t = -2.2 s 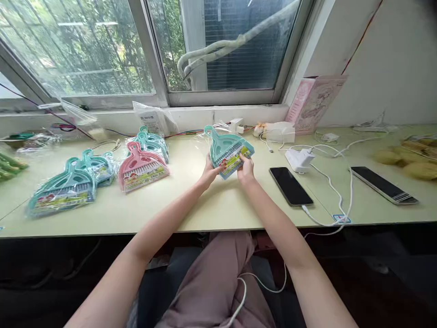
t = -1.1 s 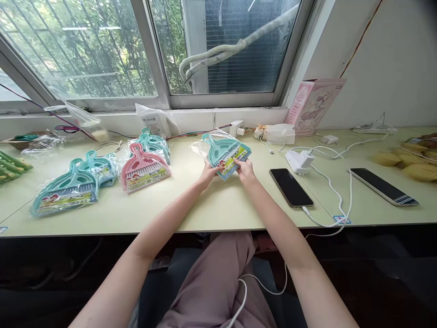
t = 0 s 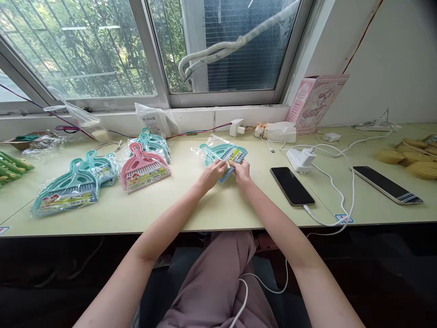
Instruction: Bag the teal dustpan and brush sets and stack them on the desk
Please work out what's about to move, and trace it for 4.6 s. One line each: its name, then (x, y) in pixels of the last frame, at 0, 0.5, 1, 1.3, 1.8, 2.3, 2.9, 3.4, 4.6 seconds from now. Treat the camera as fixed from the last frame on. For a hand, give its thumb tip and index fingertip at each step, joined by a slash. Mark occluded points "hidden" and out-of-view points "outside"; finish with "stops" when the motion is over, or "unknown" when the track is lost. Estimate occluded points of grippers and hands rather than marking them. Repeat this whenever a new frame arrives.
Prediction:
teal dustpan and brush set: (226, 156) (232, 151) (233, 150) (234, 150) (233, 151) (233, 151) (233, 152) (237, 150) (240, 148)
clear plastic bag: (217, 151) (221, 147) (223, 145) (224, 145) (224, 146) (224, 146) (225, 147) (228, 144) (233, 144)
left hand: (223, 169)/(230, 169) (220, 162)/(223, 152) (218, 161)/(219, 161) (218, 163)/(218, 163) (216, 164)/(215, 160) (212, 169)/(217, 164) (209, 167)/(215, 164) (219, 160)/(220, 161) (229, 170)/(235, 163)
right hand: (229, 161)/(234, 158) (234, 157)/(240, 154) (236, 157)/(242, 153) (237, 158)/(243, 153) (236, 158)/(242, 154) (236, 159)/(242, 154) (237, 158)/(243, 155) (239, 157)/(245, 155) (242, 155)/(249, 153)

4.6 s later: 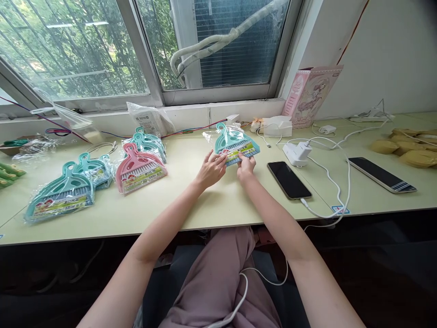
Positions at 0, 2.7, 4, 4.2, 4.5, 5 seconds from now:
teal dustpan and brush set: (236, 145) (213, 151) (227, 145) (221, 147) stops
clear plastic bag: (229, 140) (211, 152) (225, 148) (220, 150) stops
right hand: (238, 151)/(245, 149) (221, 154)/(225, 150) (233, 152)/(238, 145) (228, 153)/(232, 147) stops

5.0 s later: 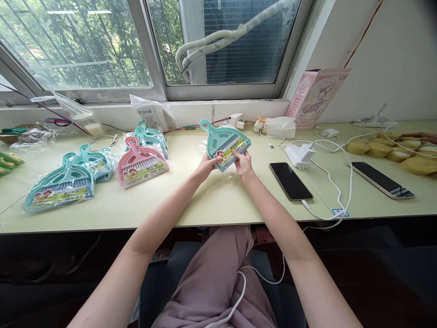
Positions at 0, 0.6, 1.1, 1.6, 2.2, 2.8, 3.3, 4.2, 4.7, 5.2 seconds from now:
teal dustpan and brush set: (226, 145) (225, 145) (206, 144) (206, 154) (205, 153) (209, 149) (213, 150) (223, 146) stops
clear plastic bag: (224, 148) (223, 148) (205, 149) (206, 157) (205, 154) (209, 151) (212, 151) (222, 147) stops
left hand: (224, 158)/(221, 152) (222, 159)/(220, 153) (199, 154)/(199, 148) (196, 160)/(199, 154) (196, 159)/(200, 154) (201, 160)/(201, 156) (204, 161)/(204, 157) (217, 155)/(215, 151) (212, 151)/(210, 152) (217, 153)/(212, 154)
right hand: (232, 150)/(238, 147) (233, 152)/(236, 148) (247, 151)/(243, 139) (224, 160)/(221, 151) (223, 155)/(224, 157) (227, 151)/(228, 152) (230, 151)/(237, 144) (241, 151)/(241, 150) (230, 153)/(238, 150) (226, 156)/(240, 148)

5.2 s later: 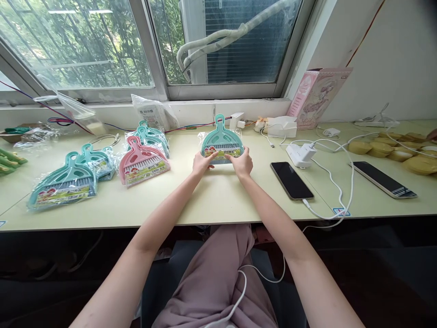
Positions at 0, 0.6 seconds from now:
left hand: (217, 152)/(213, 153) (201, 150)/(205, 155)
right hand: (227, 155)/(241, 147) (234, 148)/(233, 148)

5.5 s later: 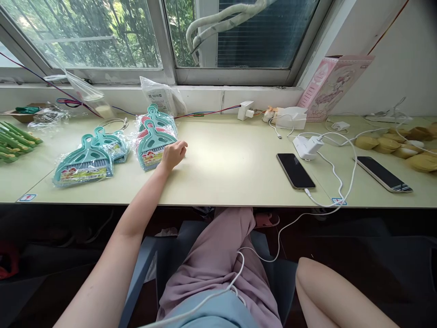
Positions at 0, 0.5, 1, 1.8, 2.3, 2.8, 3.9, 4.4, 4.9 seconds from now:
teal dustpan and brush set: (155, 148) (155, 148) (155, 148) (155, 148) (155, 148) (163, 148) (222, 147) (215, 144) (213, 137)
clear plastic bag: (154, 149) (154, 149) (154, 149) (154, 149) (154, 149) (163, 149) (222, 149) (215, 146) (214, 141)
left hand: (183, 147)/(187, 148) (183, 147)/(187, 148) (183, 147)/(187, 147) (183, 147)/(187, 147) (150, 136)/(143, 128) (153, 136)/(146, 138) (210, 140)/(207, 146) (205, 137)/(205, 142) (195, 130)/(197, 136)

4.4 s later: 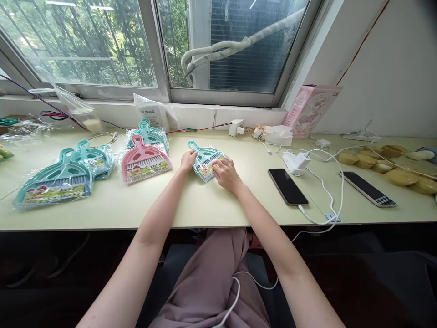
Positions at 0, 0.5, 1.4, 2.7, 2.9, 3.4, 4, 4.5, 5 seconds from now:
teal dustpan and brush set: (207, 161) (204, 154) (225, 157) (235, 148) (239, 146) (234, 154) (235, 155) (238, 152) (232, 151)
clear plastic bag: (207, 163) (204, 158) (223, 158) (230, 149) (235, 148) (231, 156) (227, 156) (188, 140) (185, 149)
left hand: (198, 153)/(197, 158) (187, 146)/(189, 152) (208, 156)/(207, 161) (211, 154)/(211, 159) (221, 161)/(221, 167) (229, 163)/(227, 172) (230, 160)/(224, 170) (189, 146)/(193, 152) (214, 149)/(221, 160)
right hand: (213, 170)/(211, 173) (218, 168)/(216, 170) (230, 159)/(236, 155) (238, 155)/(244, 153) (242, 154)/(247, 154) (236, 155)/(239, 156) (233, 162)/(236, 156) (241, 160)/(242, 157) (235, 160)/(236, 157)

